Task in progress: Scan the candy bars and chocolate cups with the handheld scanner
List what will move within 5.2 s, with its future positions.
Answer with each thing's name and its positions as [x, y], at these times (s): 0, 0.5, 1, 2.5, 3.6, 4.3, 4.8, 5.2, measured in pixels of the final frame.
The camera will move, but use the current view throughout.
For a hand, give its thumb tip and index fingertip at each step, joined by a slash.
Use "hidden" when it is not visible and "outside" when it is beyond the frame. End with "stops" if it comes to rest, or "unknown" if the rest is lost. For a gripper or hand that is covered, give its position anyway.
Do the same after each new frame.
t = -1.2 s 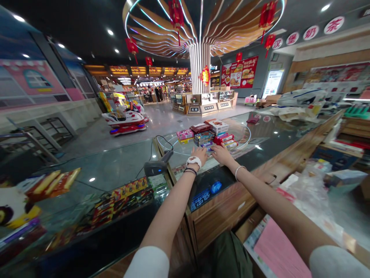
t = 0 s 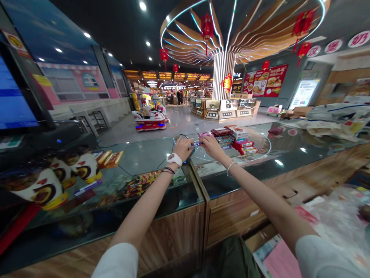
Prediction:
purple candy bar: [196, 144] [167, 147] [170, 150] [165, 149] [161, 151] [162, 151] stops
left hand: [191, 148]/[195, 146] [165, 152]/[166, 148] [165, 154]/[167, 150] [160, 154]/[159, 152] [156, 156]/[156, 154] [157, 156]/[156, 154] stops
right hand: [202, 145]/[198, 144] [173, 148]/[169, 147] [175, 151]/[171, 149] [190, 158]/[180, 152] [181, 160]/[183, 156] [182, 160]/[183, 155] [184, 162]/[179, 154] [193, 160]/[184, 157]

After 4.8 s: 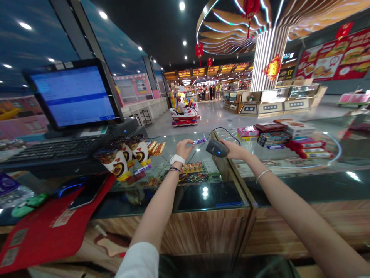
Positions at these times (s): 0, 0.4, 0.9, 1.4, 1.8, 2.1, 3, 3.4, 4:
black handheld barcode scanner: [217, 148] [221, 153] stops
purple candy bar: [198, 141] [201, 141] [202, 141] [207, 144] [189, 150] [167, 156] [146, 174] stops
left hand: [194, 145]/[194, 144] [196, 145]/[195, 144] [197, 146]/[196, 144] [202, 146]/[202, 145] [184, 155]/[184, 152] [161, 162]/[162, 157] [138, 182]/[141, 182] [136, 185]/[141, 181] [136, 184]/[144, 177]
right hand: [221, 155]/[216, 146] [231, 154]/[221, 150] [232, 151]/[220, 148] [213, 146]/[209, 142] [196, 151]/[192, 150] [176, 156]/[170, 154] [156, 175]/[152, 175] [158, 176]/[153, 174] [154, 179]/[149, 175]

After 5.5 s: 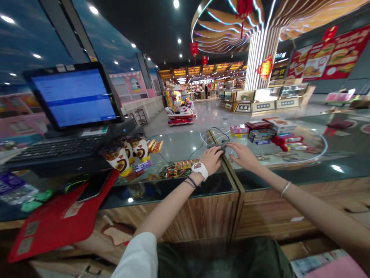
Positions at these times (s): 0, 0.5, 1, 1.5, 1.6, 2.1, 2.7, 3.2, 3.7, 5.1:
purple candy bar: [263, 142] [263, 142] [263, 142] [261, 140] [260, 141] [260, 140] [223, 135] [202, 136] [205, 137] [199, 139]
left hand: [219, 161]/[223, 153] [251, 153]/[254, 147] [258, 145]/[258, 141] [256, 145]/[257, 142] [255, 145]/[256, 143] [252, 144]/[255, 143] [217, 139]/[221, 137] [199, 140]/[199, 139] [201, 141]/[202, 139] [194, 141]/[195, 141]
right hand: [230, 154]/[225, 145] [263, 150]/[259, 142] [261, 147]/[260, 136] [263, 146]/[258, 141] [263, 146]/[257, 143] [262, 144]/[258, 143] [227, 136]/[223, 135] [207, 139]/[203, 136] [212, 138]/[210, 138] [224, 149]/[214, 145]

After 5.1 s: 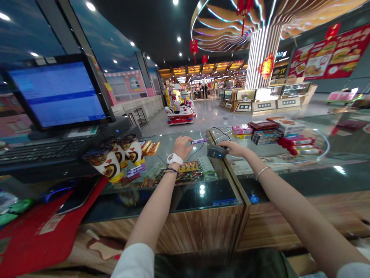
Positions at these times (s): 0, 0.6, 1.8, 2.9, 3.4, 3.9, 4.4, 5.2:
black handheld barcode scanner: [217, 151] [215, 137] [212, 145] [216, 152] stops
purple candy bar: [198, 141] [197, 142] [194, 141] [199, 141] [202, 142] [204, 144] [184, 152] [138, 168]
left hand: [193, 143]/[194, 143] [191, 144]/[192, 144] [187, 145]/[189, 144] [192, 144]/[193, 144] [195, 145]/[196, 145] [200, 147]/[200, 146] [179, 158]/[178, 156] [129, 174]/[131, 171]
right hand: [226, 152]/[215, 147] [220, 145]/[213, 136] [218, 150]/[214, 145] [226, 154]/[216, 150] [219, 143]/[212, 138] [211, 145]/[209, 144] [193, 153]/[189, 153] [145, 166]/[143, 165]

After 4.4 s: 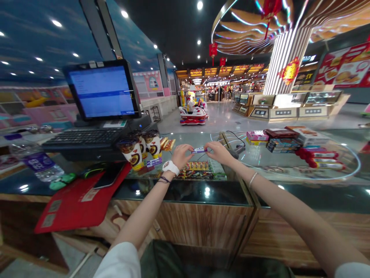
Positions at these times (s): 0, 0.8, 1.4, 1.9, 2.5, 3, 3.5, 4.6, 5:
purple candy bar: [199, 150] [156, 159] [156, 166] [158, 165] [158, 165] [155, 162] [153, 159] stops
left hand: [193, 154]/[193, 153] [149, 163]/[151, 161] [148, 169]/[152, 167] [149, 168]/[153, 167] [150, 170]/[154, 166] [162, 168]/[163, 157] [206, 161]/[209, 154] [272, 147]/[278, 135] [268, 147]/[274, 139]
right hand: [206, 152]/[203, 151] [162, 158]/[160, 157] [162, 164]/[159, 164] [165, 167]/[160, 164] [165, 169]/[159, 162] [173, 162]/[166, 152] [220, 156]/[215, 146] [283, 147]/[283, 133] [284, 147]/[278, 137]

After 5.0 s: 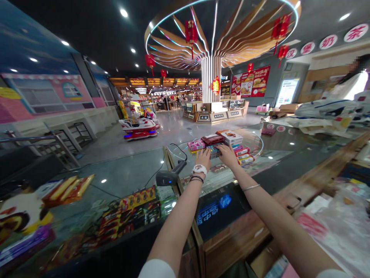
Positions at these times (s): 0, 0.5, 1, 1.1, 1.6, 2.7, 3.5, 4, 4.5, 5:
black handheld barcode scanner: [168, 178] [168, 178] [168, 178] [168, 178] [168, 178] [168, 178] [167, 177] [157, 176] [153, 181] [154, 180]
teal candy bar: [215, 150] [211, 151] [188, 155] [180, 157] [144, 171] [142, 174] [138, 174] [136, 176] [134, 178] [134, 178]
left hand: [208, 160]/[212, 151] [207, 158]/[208, 151] [182, 164]/[185, 154] [175, 166]/[178, 156] [142, 177]/[144, 168] [138, 179]/[139, 173] [132, 179]/[133, 175] [131, 180]/[132, 176] [130, 183]/[130, 180] [130, 183]/[131, 180]
right hand: [221, 155]/[214, 148] [216, 153]/[211, 148] [195, 157]/[189, 152] [188, 158]/[181, 154] [155, 172]/[148, 167] [184, 169]/[172, 161] [179, 177]/[168, 173] [167, 182]/[163, 172] [164, 186]/[164, 180] [165, 186]/[164, 178]

